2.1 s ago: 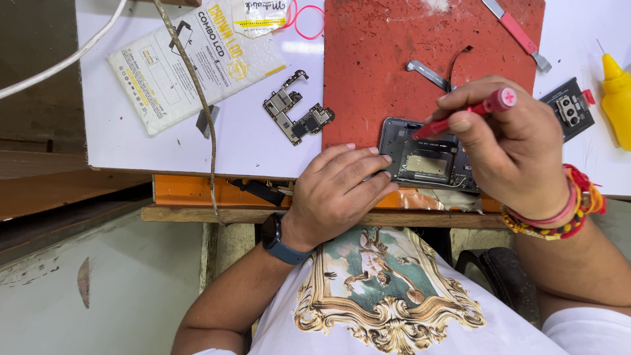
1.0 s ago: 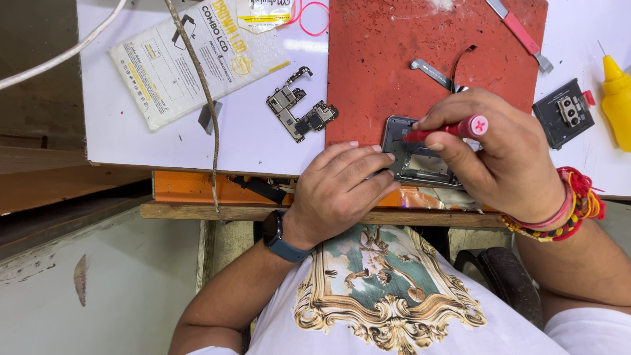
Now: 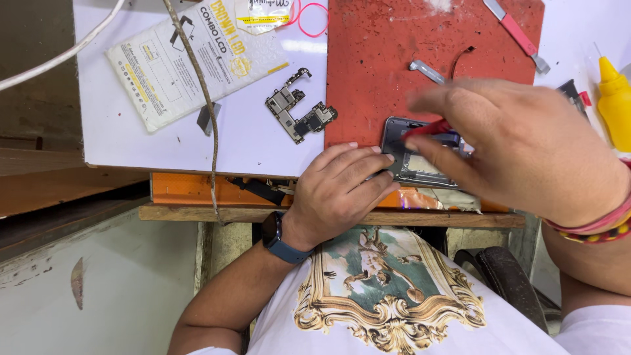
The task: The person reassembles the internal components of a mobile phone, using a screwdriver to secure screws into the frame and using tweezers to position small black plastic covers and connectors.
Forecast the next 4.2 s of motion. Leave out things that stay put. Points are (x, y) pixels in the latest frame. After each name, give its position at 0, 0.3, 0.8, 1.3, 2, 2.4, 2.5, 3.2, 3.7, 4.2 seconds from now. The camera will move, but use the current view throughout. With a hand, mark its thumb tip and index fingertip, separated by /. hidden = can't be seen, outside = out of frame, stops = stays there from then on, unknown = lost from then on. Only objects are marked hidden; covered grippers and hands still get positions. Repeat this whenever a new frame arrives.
red precision screwdriver: (439, 127) (440, 130) (440, 126) (595, 163) (516, 177) hidden hidden hidden hidden (512, 138)
left hand: (391, 186)/(387, 178) (392, 185)/(387, 176) (392, 183)/(387, 174) (399, 196)/(402, 147) (404, 197)/(406, 125) (403, 204)/(404, 131) (404, 207)/(406, 132) (397, 203)/(405, 134) stops
right hand: (424, 148)/(433, 117) (429, 151)/(422, 116) (432, 149)/(437, 115) (586, 142)/(584, 144) (481, 172)/(499, 149) (433, 164)/(427, 145) (430, 164)/(426, 145) (428, 163)/(426, 146) (413, 179)/(413, 163) (478, 134)/(490, 120)

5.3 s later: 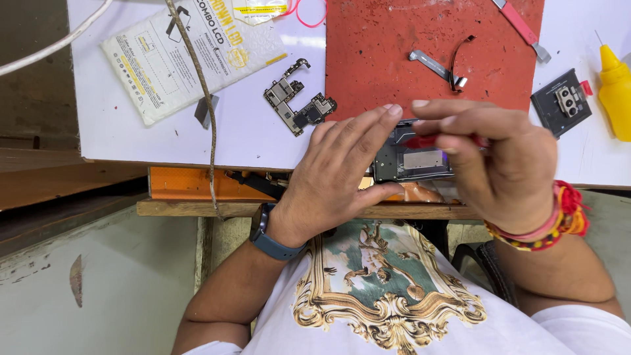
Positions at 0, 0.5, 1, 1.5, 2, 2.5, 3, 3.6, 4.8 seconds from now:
red precision screwdriver: (442, 141) (419, 151) (423, 138) (423, 153) (423, 169) (422, 136) (414, 126) (415, 125) (415, 142)
left hand: (398, 196)/(392, 111) (398, 196)/(390, 110) (398, 188)/(388, 111) (399, 186)/(387, 111) (396, 185)/(394, 159) (404, 174)/(375, 100) (403, 168)/(369, 92) (402, 167)/(367, 93) (398, 182)/(369, 100)
right hand: (447, 137)/(462, 122) (424, 163)/(429, 147) (426, 164)/(422, 128) (418, 172)/(403, 123) (420, 152)/(421, 133) (426, 154)/(428, 134) (415, 136)/(455, 140) (411, 146)/(420, 105) (419, 160)/(427, 138)

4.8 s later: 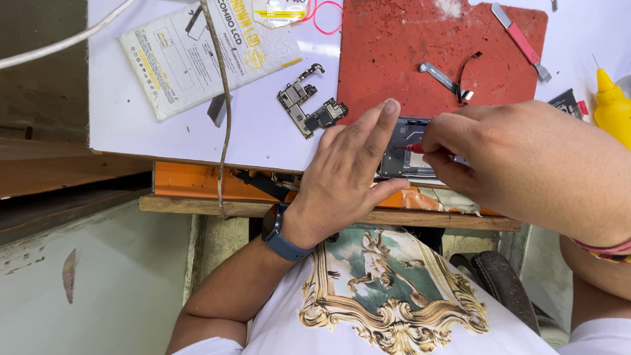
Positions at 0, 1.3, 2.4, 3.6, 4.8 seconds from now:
red precision screwdriver: (426, 149) (445, 139) (403, 166) (405, 166) (426, 164)
right hand: (430, 166)/(437, 145) (441, 155)/(449, 139) (415, 184)/(423, 165) (416, 188)/(420, 155) (431, 183)/(440, 161)

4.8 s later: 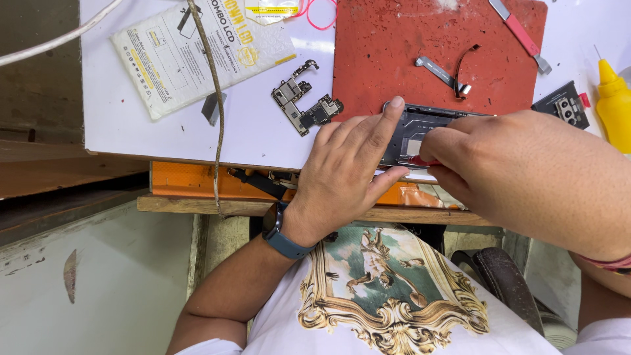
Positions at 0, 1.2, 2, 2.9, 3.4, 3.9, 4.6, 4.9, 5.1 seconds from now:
red precision screwdriver: (426, 161) (424, 167) (425, 165) (431, 158) (527, 33) (540, 10) (546, 18) (550, 23) (554, 27)
metal pry tool with red grip: (521, 34) (521, 34) (521, 34) (521, 34) (521, 34) (521, 34) (525, 28) (548, 34) (500, 79)
left hand: (405, 173)/(392, 100) (406, 174)/(395, 101) (404, 172)/(394, 99) (404, 172)/(390, 99) (404, 171)/(389, 95) (405, 170)/(385, 92) stops
right hand: (431, 179)/(440, 158) (440, 182)/(443, 162) (438, 186)/(416, 134) (451, 180)/(441, 156) (522, 43)/(527, 27) (542, 29)/(547, 20) (542, 46)/(539, 39) (539, 60)/(534, 51) (470, 99)/(484, 90)

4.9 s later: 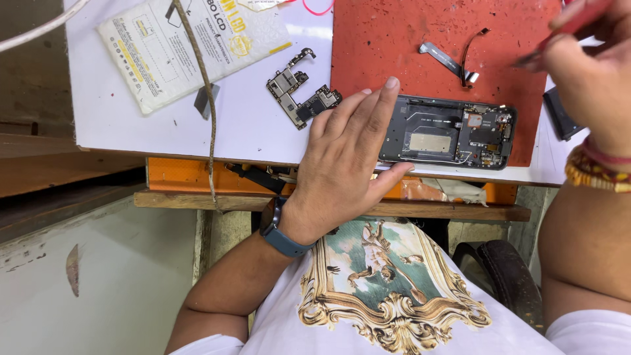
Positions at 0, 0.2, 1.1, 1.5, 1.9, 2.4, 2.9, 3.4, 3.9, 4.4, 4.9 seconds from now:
metal pry tool with red grip: (572, 24) (517, 81) (466, 105) (474, 102) (469, 64) (517, 49) (431, 122) (461, 111) (458, 106) (466, 109) (449, 109)
flat black plastic cover: (395, 130) (395, 130) (395, 130) (395, 130) (395, 130) (395, 130) (399, 129) (410, 128) (413, 126) (418, 127) (408, 130)
left hand: (412, 167)/(387, 83) (413, 168)/(389, 84) (412, 173)/(382, 77) (412, 175)/(385, 77) (412, 175)/(386, 74) (412, 174)/(391, 79) (409, 174)/(394, 81) (411, 174)/(392, 83) (412, 172)/(389, 81) (411, 170)/(392, 83) (407, 170)/(398, 110)
right hand: (556, 47)/(552, 37) (480, 91)/(496, 82) (441, 105)/(454, 104) (436, 108)/(454, 106) (435, 93)/(443, 86) (486, 60)/(496, 48) (437, 117)/(414, 87) (434, 107)/(431, 100) (442, 111)/(435, 93) (450, 115)/(443, 101) (437, 104)/(430, 93)

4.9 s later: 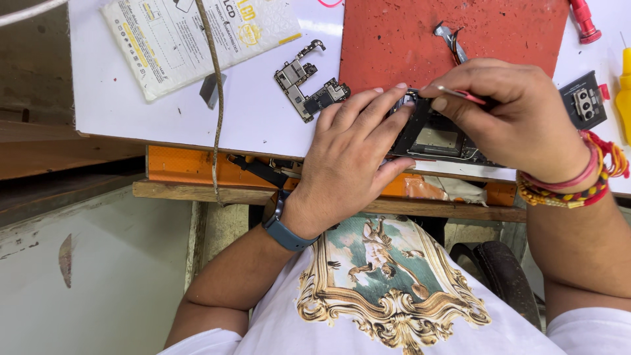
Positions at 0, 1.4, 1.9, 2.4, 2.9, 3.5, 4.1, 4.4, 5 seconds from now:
metal pry tool with red grip: (473, 99) (528, 45) (508, 89) (498, 81) (462, 74) (487, 94) (442, 154) (450, 151) (517, 146)
flat black plastic cover: (413, 126) (507, 28) (514, 30) stops
silver and black flex ribbon cable: (456, 50) (456, 50) (472, 56) (468, 54) (465, 71) (461, 93) (420, 118) (419, 116) (447, 129)
left hand: (411, 167)/(404, 106) (412, 162)/(404, 133) (410, 163)/(408, 114) (372, 130)/(392, 94) (375, 130)/(395, 98) (380, 136)/(399, 107) (384, 140)/(401, 108) (385, 140)/(400, 111) (396, 147)/(405, 119)
right hand: (443, 102)/(436, 91) (488, 49)/(496, 46) (485, 79)/(486, 74) (474, 82)/(474, 68) (436, 81)/(431, 63) (455, 94)/(461, 72) (417, 147)/(419, 127) (424, 138)/(426, 118) (482, 134)/(491, 113)

